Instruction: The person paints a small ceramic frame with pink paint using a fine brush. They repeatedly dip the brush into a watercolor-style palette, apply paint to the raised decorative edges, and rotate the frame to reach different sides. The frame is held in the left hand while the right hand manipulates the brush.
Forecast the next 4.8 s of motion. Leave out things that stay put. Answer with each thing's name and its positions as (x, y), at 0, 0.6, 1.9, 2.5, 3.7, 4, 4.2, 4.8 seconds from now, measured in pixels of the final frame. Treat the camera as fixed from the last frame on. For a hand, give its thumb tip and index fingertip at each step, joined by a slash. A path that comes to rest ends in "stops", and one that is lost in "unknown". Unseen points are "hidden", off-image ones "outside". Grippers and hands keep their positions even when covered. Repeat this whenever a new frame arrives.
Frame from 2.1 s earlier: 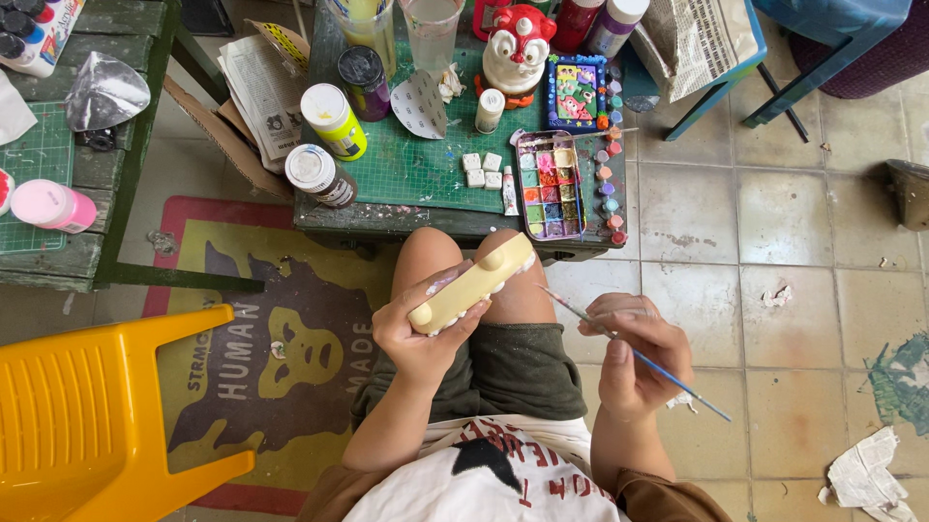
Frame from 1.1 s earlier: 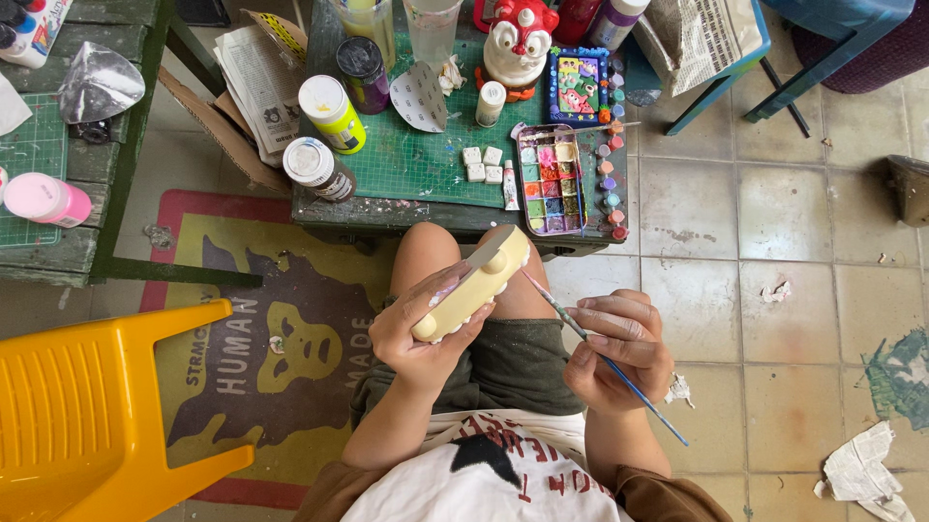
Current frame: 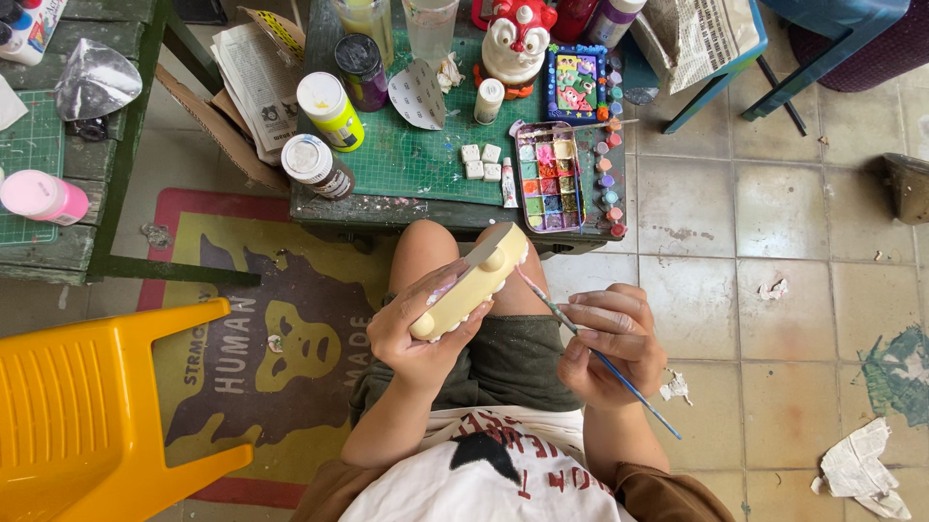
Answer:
cream ceramic frame: (470, 281) (470, 284) (470, 282) (469, 279) (499, 259) (504, 259) (502, 261) (475, 266)
fine blue-handled paintbrush: (599, 352) (601, 355) (613, 357) (600, 353) (597, 267) (601, 266) (590, 264) (629, 209)
left hand: (488, 297)/(450, 271) (487, 298)/(448, 273) (486, 296)/(449, 270) (483, 295)/(446, 268) (447, 251)/(465, 231) (449, 254)/(474, 232) (445, 250)/(476, 227) (427, 261)/(462, 236)
right hand: (572, 331)/(596, 333) (572, 333)/(597, 335) (586, 334)/(611, 337) (572, 333)/(597, 336) (561, 260)/(585, 265) (559, 259)/(589, 264) (570, 257)/(580, 261) (614, 202)/(613, 196)

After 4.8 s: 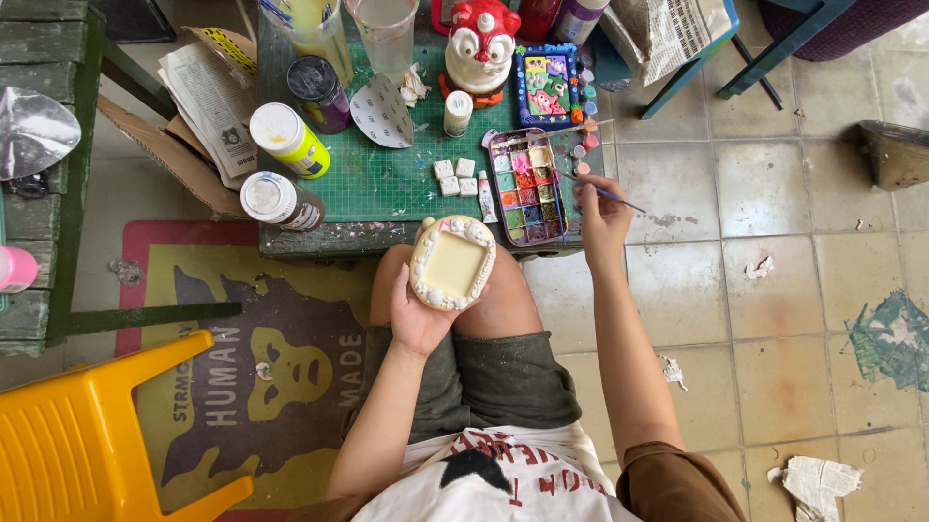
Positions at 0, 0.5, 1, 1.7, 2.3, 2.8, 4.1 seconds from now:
cream ceramic frame: (453, 262) (452, 275) (456, 276) (455, 252) (475, 272) (496, 288) (508, 289)
fine blue-handled paintbrush: (602, 191) (573, 194) (568, 194) (644, 253) (661, 373) (587, 377) (581, 379)
left hand: (403, 263)/(437, 233) (402, 278)/(433, 247) (403, 279)/(434, 248) (405, 277)/(423, 203) (400, 282)/(437, 213) (417, 294)/(466, 221) (434, 303)/(472, 260)
right hand: (587, 185)/(586, 179) (559, 186)/(564, 192) (554, 189)/(560, 192) (653, 252)/(642, 249) (649, 375)/(661, 358) (563, 371)/(582, 358) (554, 366)/(572, 361)

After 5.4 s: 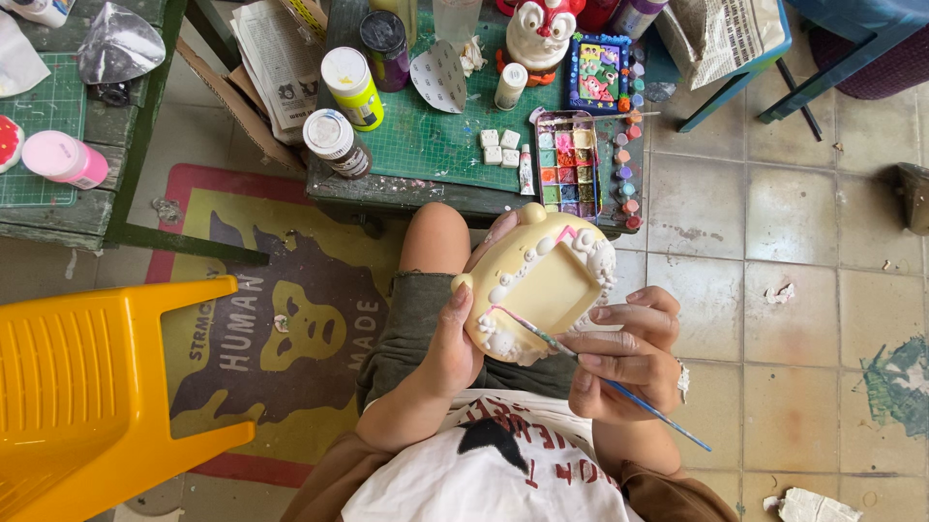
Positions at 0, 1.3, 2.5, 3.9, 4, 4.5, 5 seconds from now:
left hand: (464, 286)/(503, 250) (462, 288)/(502, 251) (459, 288)/(502, 255) (459, 279)/(515, 217) unknown
right hand: (578, 358)/(597, 358) (584, 357)/(603, 357) (595, 346)/(613, 347) (595, 345)/(611, 348) (596, 344)/(611, 347) (589, 349)/(607, 353) (590, 348)/(611, 349)

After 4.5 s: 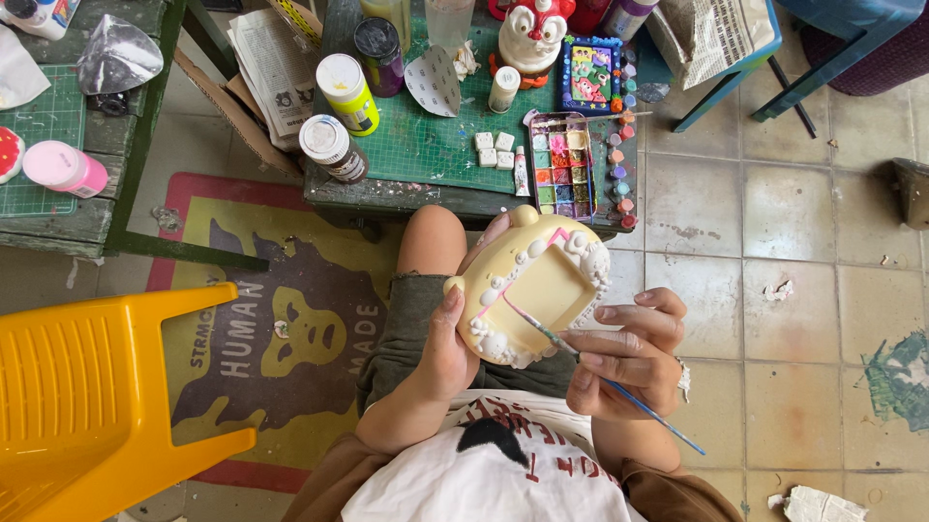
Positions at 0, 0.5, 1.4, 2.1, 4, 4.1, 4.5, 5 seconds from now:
cream ceramic frame: hidden hidden (531, 287) (532, 285) hidden hidden (526, 282) (482, 253)
fine blue-handled paintbrush: (604, 377) (609, 369) (603, 374) (612, 365) (610, 365) (610, 363) (617, 360) (712, 264)
right hand: (585, 351)/(602, 354) (585, 350)/(606, 351) (581, 353)/(600, 353) (593, 345)/(613, 347) (590, 345)/(608, 344) (591, 343)/(609, 343) (600, 344)/(617, 342) (715, 265)/(715, 265)

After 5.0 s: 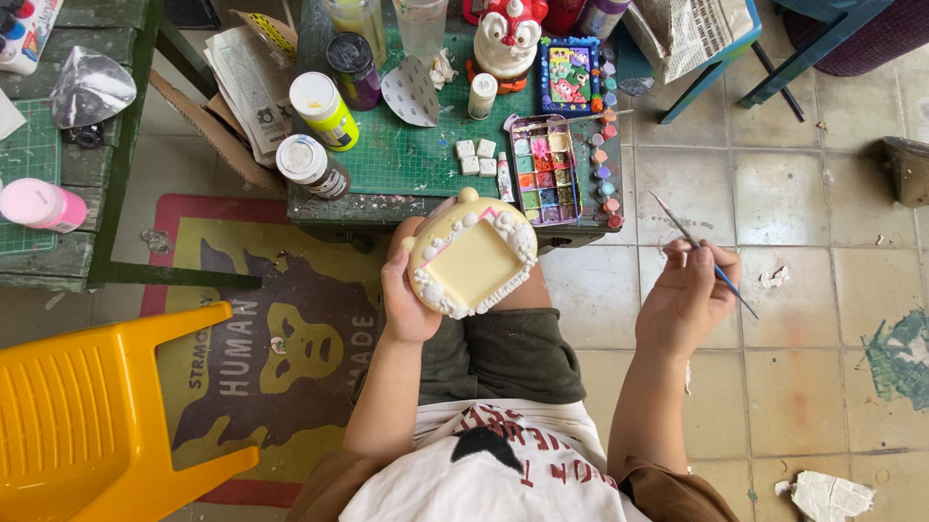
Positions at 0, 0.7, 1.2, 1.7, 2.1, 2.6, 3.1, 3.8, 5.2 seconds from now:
cream ceramic frame: (472, 257) (434, 263) (435, 272) (438, 272) (458, 259) (499, 285) (505, 290) stops
fine blue-handled paintbrush: (704, 254) (599, 202) (579, 193) (582, 195) (640, 236) (603, 348) (595, 357) (595, 352) (587, 362)
left hand: (400, 244)/(453, 202) (375, 260)/(407, 248) (378, 269)/(414, 246) (381, 269)/(416, 240) (392, 253)/(431, 216) (409, 279)/(476, 225) (413, 287)/(484, 229) stops
right hand: (707, 255)/(707, 255) (582, 195)/(585, 198) (565, 191)/(571, 189) (568, 193)/(573, 190) (635, 235)/(639, 235) (587, 340)/(604, 334) (579, 341)/(596, 340) (578, 339)/(598, 338) (572, 346)/(590, 346)

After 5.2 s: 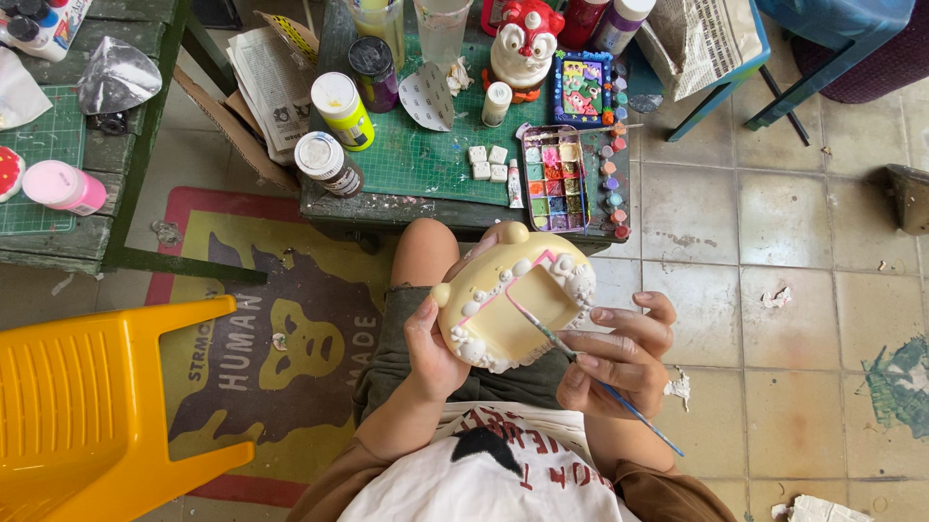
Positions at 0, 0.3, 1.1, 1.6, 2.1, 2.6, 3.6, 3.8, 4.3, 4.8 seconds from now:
cream ceramic frame: (515, 300) (515, 300) (517, 301) (518, 302) (517, 303) (517, 303) (517, 304) (518, 304) (501, 276) (467, 258)
fine blue-handled paintbrush: (594, 374) (594, 373) (596, 372) (602, 374) (595, 379) (613, 372) (602, 374) (606, 370) (698, 314) (667, 270)
left hand: (426, 294)/(496, 242) (426, 293)/(497, 244) (428, 295)/(504, 243) (429, 297)/(503, 246) (428, 297)/(496, 244) (428, 297)/(499, 243) (427, 296)/(500, 245) (428, 297)/(504, 243) (427, 260)/(481, 221) (419, 233)/(455, 217)
right hand: (579, 357)/(597, 358) (575, 356)/(596, 356) (580, 357)/(601, 357) (585, 357)/(603, 356) (576, 358)/(598, 359) (596, 362)/(618, 358) (584, 356)/(609, 358) (589, 355)/(608, 355) (696, 308)/(704, 306) (657, 259)/(659, 256)

